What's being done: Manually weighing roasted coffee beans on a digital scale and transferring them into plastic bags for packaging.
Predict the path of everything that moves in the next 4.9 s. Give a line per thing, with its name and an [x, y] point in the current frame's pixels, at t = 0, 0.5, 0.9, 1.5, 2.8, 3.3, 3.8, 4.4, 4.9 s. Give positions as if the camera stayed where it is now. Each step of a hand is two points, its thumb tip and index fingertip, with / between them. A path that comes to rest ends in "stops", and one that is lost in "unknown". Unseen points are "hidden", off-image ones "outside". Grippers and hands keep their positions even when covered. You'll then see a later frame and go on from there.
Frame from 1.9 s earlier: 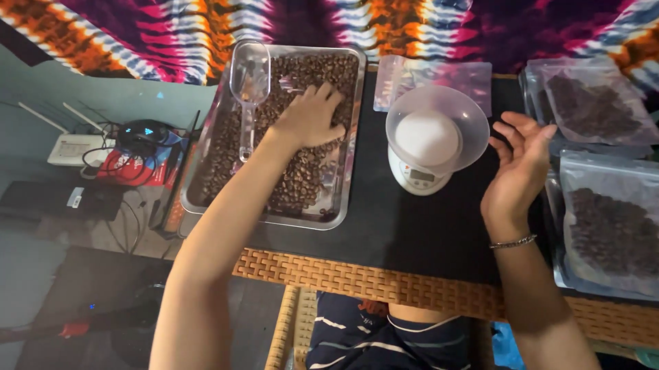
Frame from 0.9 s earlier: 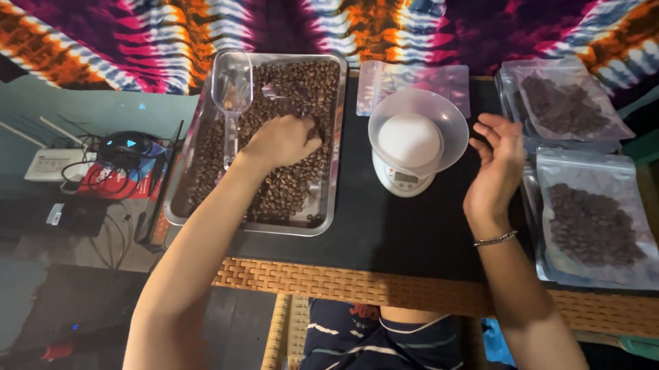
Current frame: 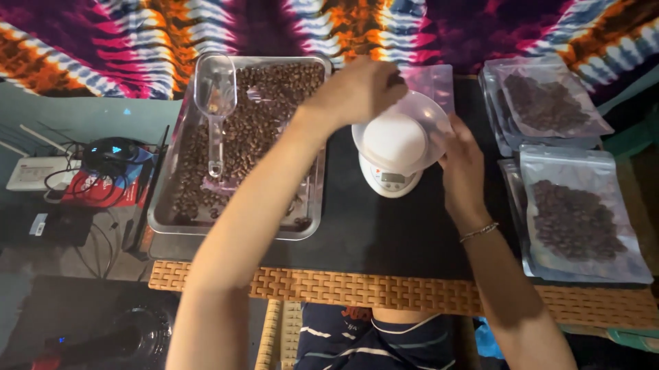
handful of roasted coffee beans: [394, 80] [414, 107] [414, 111] [407, 123] [395, 139] stops
left hand: [406, 85]/[387, 101] [426, 120]/[411, 121] [420, 119]/[409, 120] [416, 127]/[419, 119] [386, 160]/[395, 142] [402, 111]/[392, 97] [307, 128]/[295, 116] [286, 194]/[284, 137] [289, 168]/[292, 158]
right hand: [438, 131]/[447, 112] [446, 125]/[449, 110] [451, 121]/[448, 107] [465, 125]/[457, 111] [472, 124]/[457, 113] [467, 128]/[451, 117] [500, 130]/[464, 141] [489, 132]/[497, 111] [487, 131]/[493, 111]

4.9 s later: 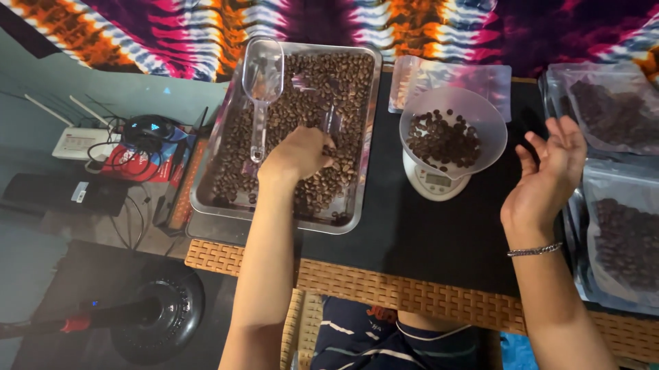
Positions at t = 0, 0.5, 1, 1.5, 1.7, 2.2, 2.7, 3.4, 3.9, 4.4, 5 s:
handful of roasted coffee beans: [325, 151] [322, 148] [325, 142] [320, 134] [323, 127] [450, 115] [455, 112] [455, 115] [459, 112] hidden hidden
left hand: [331, 161]/[334, 151] [328, 155]/[330, 159] [335, 149]/[338, 158] [335, 145]/[335, 139] [337, 136]/[338, 138] [466, 130]/[459, 123] [464, 130]/[463, 123] [457, 122]/[458, 124] [460, 112]/[465, 108] [472, 114]/[478, 95] [439, 147]/[452, 137]
right hand: [556, 141]/[563, 120] [557, 138]/[561, 117] [559, 141]/[563, 119] [565, 140]/[571, 117] [566, 140]/[573, 118] [566, 140]/[574, 124] [567, 140]/[577, 121] [570, 139]/[579, 121] [568, 138]/[577, 119] [565, 140]/[577, 121] [523, 131]/[528, 113]

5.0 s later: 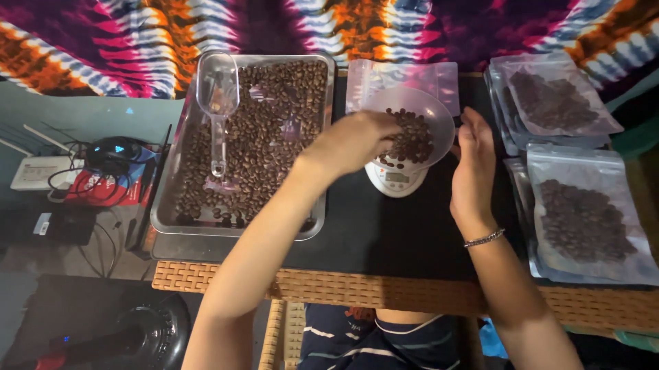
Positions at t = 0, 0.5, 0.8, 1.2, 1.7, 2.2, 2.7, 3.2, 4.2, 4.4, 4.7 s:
handful of roasted coffee beans: hidden hidden hidden hidden hidden [293, 158] [288, 151] [304, 120] [401, 115] stops
left hand: [390, 145]/[401, 135] [399, 138]/[407, 130] [339, 115]/[341, 99] [308, 165]/[305, 133] [311, 185]/[311, 153] [304, 168]/[302, 155] [299, 163]/[300, 150] [317, 137]/[326, 127] [408, 124]/[409, 113] [407, 124]/[407, 110] [408, 120]/[413, 118]
right hand: [462, 124]/[467, 106] [480, 124]/[473, 109] [488, 128]/[475, 111] [497, 129]/[477, 111] [498, 128]/[477, 111] [498, 127]/[476, 110] [499, 125]/[478, 110] [500, 127]/[478, 111] stops

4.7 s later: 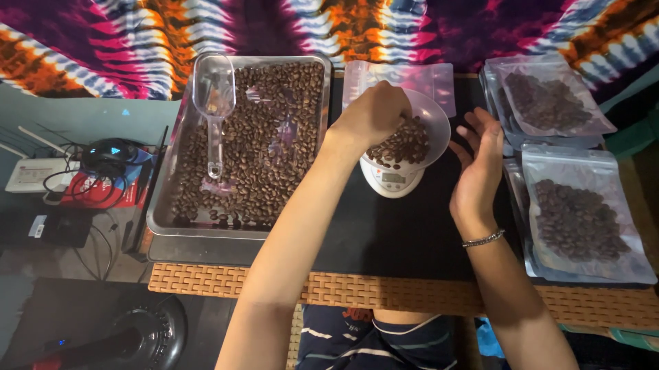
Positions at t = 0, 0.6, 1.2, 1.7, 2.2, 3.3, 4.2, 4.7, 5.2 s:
left hand: [405, 121]/[409, 119] [407, 122]/[409, 115] [413, 120]/[413, 114] [388, 105]/[391, 90] [348, 106]/[344, 94] [356, 117]/[352, 112] [288, 154]/[310, 146] [300, 160]/[302, 153] [294, 151]/[298, 154]
right hand: [500, 127]/[478, 110] [501, 126]/[480, 110] [502, 126]/[482, 109] [496, 126]/[478, 110] [415, 156]/[388, 133] [518, 132]/[479, 98] [514, 132]/[471, 104] [509, 134]/[470, 105] [514, 131]/[472, 103]

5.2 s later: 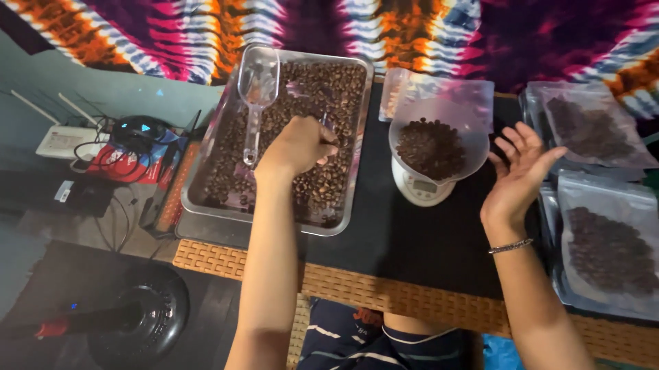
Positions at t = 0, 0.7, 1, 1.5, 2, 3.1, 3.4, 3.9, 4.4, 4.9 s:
handful of roasted coffee beans: [326, 143] [435, 134] [438, 135] [442, 127] hidden hidden hidden hidden hidden hidden
single roasted coffee bean: hidden hidden hidden [433, 298] [434, 291] [425, 278] [457, 156] hidden hidden hidden
left hand: [332, 149]/[334, 152] [437, 144]/[442, 138] [440, 139]/[447, 135] [452, 132]/[455, 130] [428, 155]/[428, 161] [395, 139]/[395, 136] [389, 140]/[392, 131] stops
right hand: [563, 155]/[517, 123] [556, 153]/[518, 123] [561, 154]/[521, 122] [540, 160]/[548, 140] [439, 306]/[427, 292] [420, 284]/[427, 285] [454, 164]/[458, 158] [431, 161]/[427, 132] [435, 166]/[425, 133] [433, 139]/[430, 135]

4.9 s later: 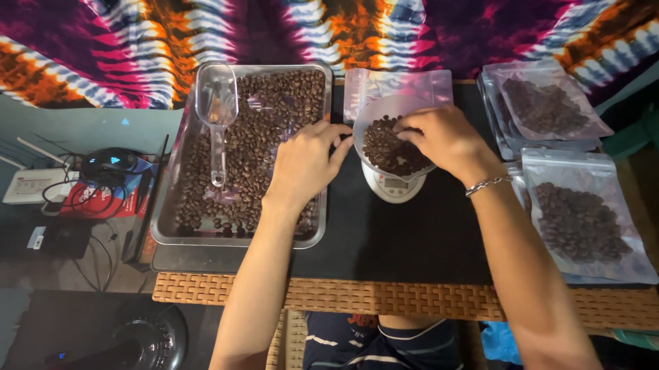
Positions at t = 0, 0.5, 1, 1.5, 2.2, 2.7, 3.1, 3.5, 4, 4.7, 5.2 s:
pinch of roasted coffee beans: hidden hidden hidden hidden hidden hidden hidden hidden hidden [308, 158] [398, 137]
left hand: [350, 142]/[350, 134] [308, 109]/[314, 90] [261, 96]/[239, 73] [269, 96]/[251, 71] [335, 123]/[336, 112] [350, 134]/[349, 124] [353, 139]/[352, 129] [318, 145]/[323, 128] [308, 178]/[314, 164] [311, 164]/[313, 156] [399, 144]/[402, 141]
right hand: [399, 134]/[396, 131] [375, 120]/[374, 109] [292, 170]/[297, 166] [291, 184]/[286, 173] [392, 143]/[396, 149] [492, 117]/[459, 103] [502, 119]/[466, 105] [506, 122]/[468, 106] [512, 122]/[474, 102] stops

